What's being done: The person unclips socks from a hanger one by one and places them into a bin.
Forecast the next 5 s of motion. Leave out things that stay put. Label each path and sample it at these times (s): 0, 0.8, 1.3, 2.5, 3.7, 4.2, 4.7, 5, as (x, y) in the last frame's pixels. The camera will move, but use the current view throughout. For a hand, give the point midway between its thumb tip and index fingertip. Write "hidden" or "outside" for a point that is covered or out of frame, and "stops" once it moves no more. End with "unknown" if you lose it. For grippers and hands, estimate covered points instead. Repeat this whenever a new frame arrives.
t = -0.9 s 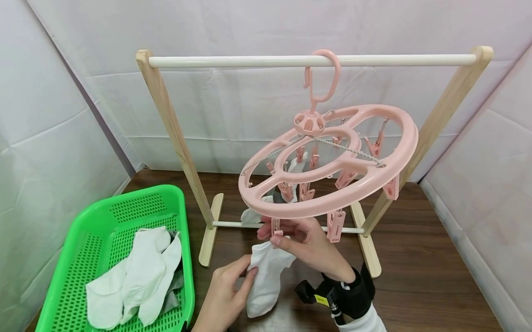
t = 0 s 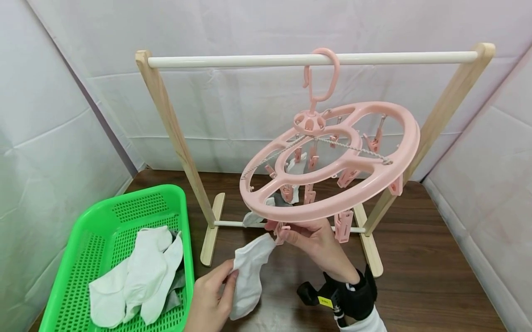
white sock: (249, 275) (199, 266) (150, 262) (143, 270) stops
white sock: (254, 218) (254, 218) (254, 218) (254, 218) (254, 218) (254, 218) (256, 218) (256, 237)
left hand: (244, 264) (189, 259) (133, 258) (131, 253) (162, 265) (181, 267) (205, 263) (226, 254)

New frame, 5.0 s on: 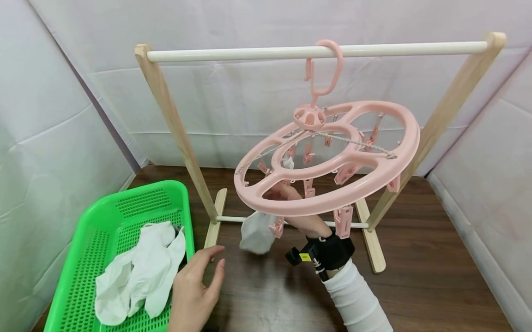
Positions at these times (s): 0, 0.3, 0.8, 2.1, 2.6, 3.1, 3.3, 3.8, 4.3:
pink round clip hanger: (325, 157) (328, 157) (330, 155) (336, 152) (335, 152) (334, 152) (334, 152) stops
white sock: (258, 232) (263, 242) (264, 252) (218, 251) (180, 256) (135, 253) (129, 255) (138, 266) (138, 266)
left hand: (228, 250) (249, 239) (253, 239) (207, 242) (161, 243) (115, 244) (104, 245) (100, 244) (126, 241)
right hand: (264, 194) (259, 203) (260, 212) (272, 213) unknown

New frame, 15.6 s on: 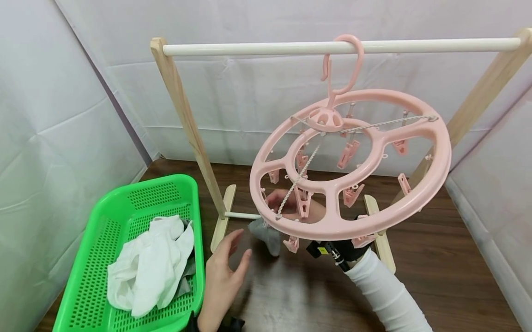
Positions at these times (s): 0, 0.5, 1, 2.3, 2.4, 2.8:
gray sock: hidden (273, 257) (279, 265) (253, 275) (248, 272) (224, 262)

